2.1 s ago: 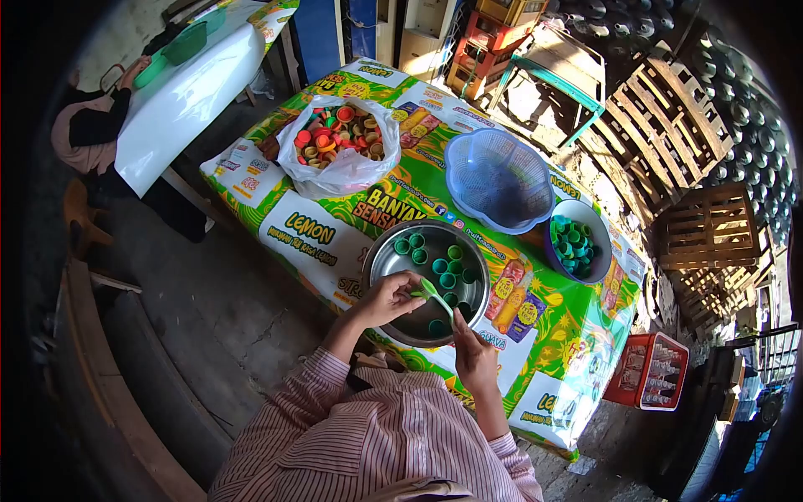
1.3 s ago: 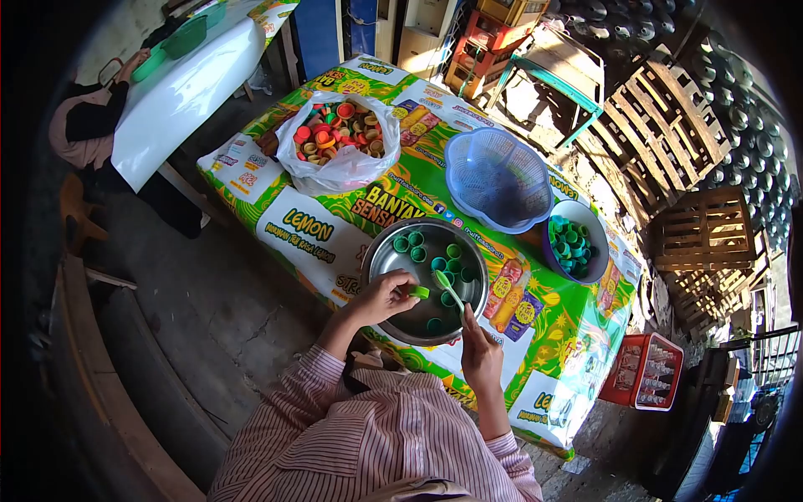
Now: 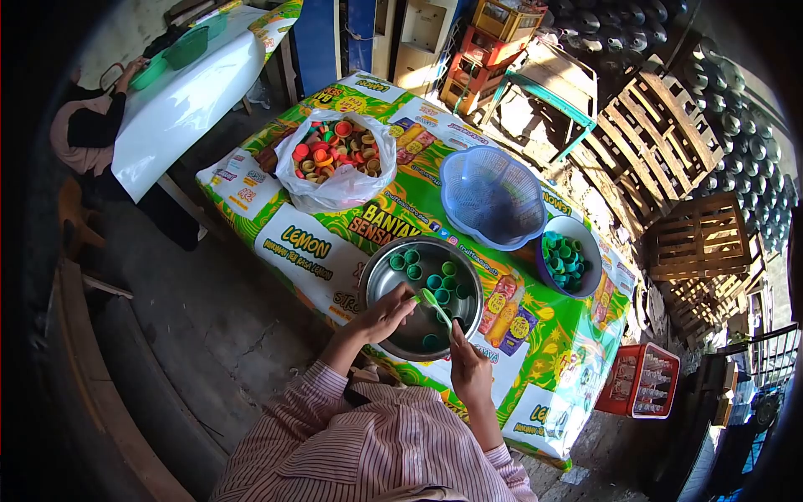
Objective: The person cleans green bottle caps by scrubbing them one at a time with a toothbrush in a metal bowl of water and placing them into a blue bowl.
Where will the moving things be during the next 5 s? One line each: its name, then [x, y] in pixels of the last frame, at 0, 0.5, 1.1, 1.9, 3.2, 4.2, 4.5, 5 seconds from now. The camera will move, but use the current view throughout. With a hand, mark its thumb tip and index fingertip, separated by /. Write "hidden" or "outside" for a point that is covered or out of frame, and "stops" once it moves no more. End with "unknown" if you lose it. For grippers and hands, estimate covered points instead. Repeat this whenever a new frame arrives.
green and white toothbrush: [440, 311] [434, 319] [431, 318] [455, 312] [455, 306] [473, 310] [455, 291] [460, 300]
lime green bottle cap: [417, 299] [415, 307] [412, 303] [415, 304] [406, 300] [420, 316] [427, 316] [439, 329]
left hand: [415, 309]/[413, 297] [421, 319]/[418, 294] [419, 318]/[412, 294] [419, 317]/[414, 294] [411, 312]/[416, 291] [419, 329]/[434, 297] [427, 326]/[431, 265] [410, 329]/[424, 308]
right hand: [452, 347]/[456, 321] [451, 352]/[449, 327] [456, 353]/[449, 329] [468, 348]/[470, 325] [464, 345]/[470, 320] [466, 346]/[479, 322] [435, 324]/[438, 322] [443, 331]/[447, 338]

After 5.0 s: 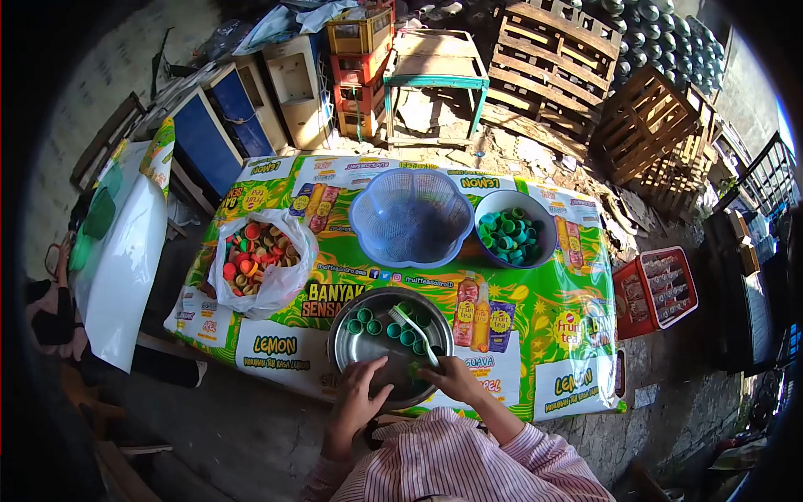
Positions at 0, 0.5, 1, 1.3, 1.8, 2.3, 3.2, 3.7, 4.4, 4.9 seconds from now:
green and white toothbrush: [420, 335] [496, 255] [550, 254] [472, 350] [494, 356] [461, 359] [405, 364] [404, 368] [411, 359] [402, 357]
teal bottle cap: [418, 381] [418, 381] [418, 381] [418, 381] [402, 371] [381, 363] [379, 362] [381, 365] [389, 367] [381, 353]
left hand: [387, 384]/[387, 362] [394, 377]/[390, 361] [410, 383]/[411, 372] [404, 382]/[405, 367] [402, 381]/[407, 364] [382, 373]/[386, 356] [393, 366]/[348, 325] [395, 366]/[335, 330] [399, 368]/[355, 327] [371, 351]/[378, 339]
right hand: [418, 372]/[428, 374] [489, 289]/[493, 290] [540, 286]/[549, 275] [469, 369]/[474, 368] [487, 375]/[486, 368] [460, 379]/[461, 372] [436, 392]/[422, 368] [440, 388]/[424, 368] [446, 379]/[429, 362] [436, 381]/[421, 361]

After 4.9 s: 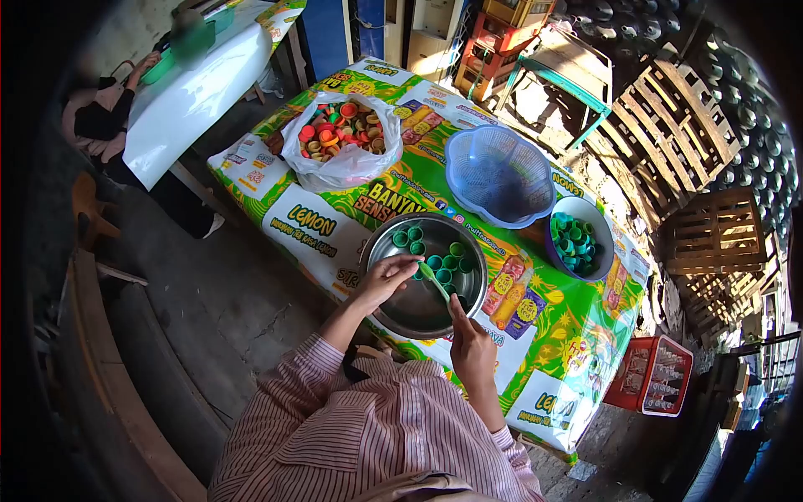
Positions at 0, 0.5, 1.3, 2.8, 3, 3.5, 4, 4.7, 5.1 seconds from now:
green and white toothbrush: [438, 285] [434, 288] [431, 297] [439, 292] [471, 284] [460, 271] [589, 222] [524, 324] [513, 331]
dark green bottle cap: [460, 304] [460, 304] [460, 304] [460, 304] [460, 304] [460, 304] [460, 304] [436, 301] [423, 299]
left hand: [411, 264]/[422, 259] [406, 265]/[420, 266] [414, 265]/[404, 295] [414, 262]/[410, 293] [427, 283]/[418, 274] [423, 313]/[427, 278] [401, 299]/[402, 279] [447, 308]/[455, 301] [417, 303]/[417, 300]
right hand: [455, 326]/[455, 298] [446, 330]/[448, 302] [460, 333]/[447, 303] [457, 331]/[454, 305] [470, 318]/[484, 295] [454, 303]/[461, 309] [578, 248]/[594, 238] [499, 338]/[502, 331] [486, 342]/[488, 336]

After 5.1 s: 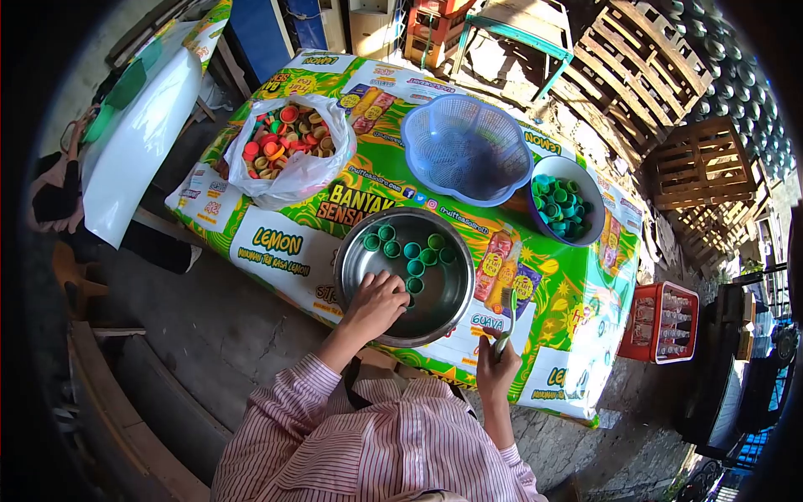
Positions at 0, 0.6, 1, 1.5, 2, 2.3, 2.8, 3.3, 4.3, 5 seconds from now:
green and white toothbrush: [511, 321] [469, 307] [447, 285] [401, 302] [420, 291] [410, 297] [407, 295] [413, 292] [410, 299] [409, 307]
dark green bottle cap: [409, 301] [387, 295] [382, 282] [382, 288] [386, 274] [382, 278] [386, 280] [390, 276] [382, 285] [387, 287]
left hand: [403, 309]/[402, 306] [389, 305]/[382, 282] [384, 294]/[381, 262] [389, 299]/[358, 231] [386, 285]/[368, 245] [373, 273]/[386, 270] [369, 268]/[381, 274] [384, 288]/[390, 268] [369, 268]/[380, 299] [390, 265]/[379, 297]
right hand: [484, 338]/[485, 331] [447, 333]/[448, 324] [440, 331]/[448, 307] [431, 334]/[423, 304] [440, 333]/[439, 303] [433, 333]/[428, 305] [432, 330]/[427, 302] [431, 332]/[430, 304] [439, 332]/[430, 305] [454, 326]/[435, 301]

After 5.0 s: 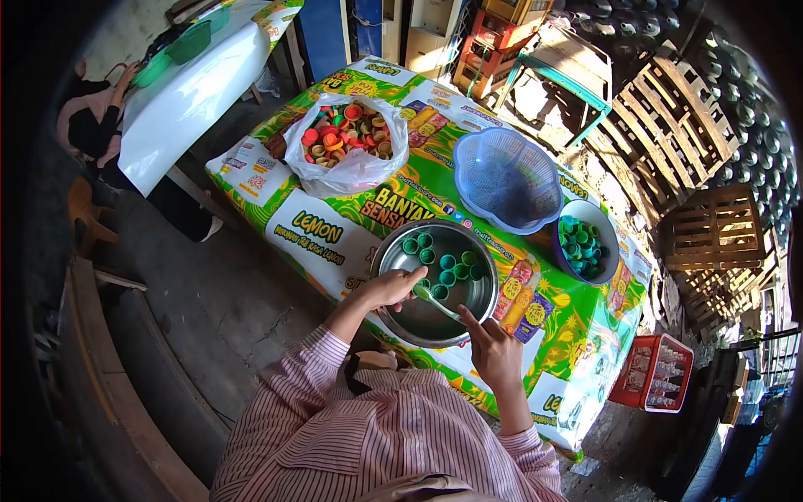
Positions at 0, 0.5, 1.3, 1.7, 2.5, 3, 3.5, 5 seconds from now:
green and white toothbrush: [440, 307] [448, 305] [435, 306] [448, 300] [486, 291] [475, 278] [603, 221] [484, 304]
dark green bottle cap: [420, 287] [420, 284] [417, 281] [421, 285] [445, 288] hidden hidden hidden
green bottle cap: [439, 291] [439, 291] [439, 291] [439, 291] [439, 291] [439, 291] [439, 291] [421, 283]
left hand: [429, 267]/[410, 296] [424, 259]/[410, 297] [417, 261]/[413, 290] [422, 263]/[411, 297] [444, 298]/[437, 282] [422, 321]/[419, 293] [432, 301]/[430, 285] [421, 293]/[420, 253]
right hand: [476, 332]/[466, 305] [476, 332]/[469, 307] [467, 331]/[458, 307] [467, 333]/[463, 308] [462, 316]/[464, 307] [467, 314]/[470, 310] [585, 239]/[596, 232] [468, 338]/[476, 322]

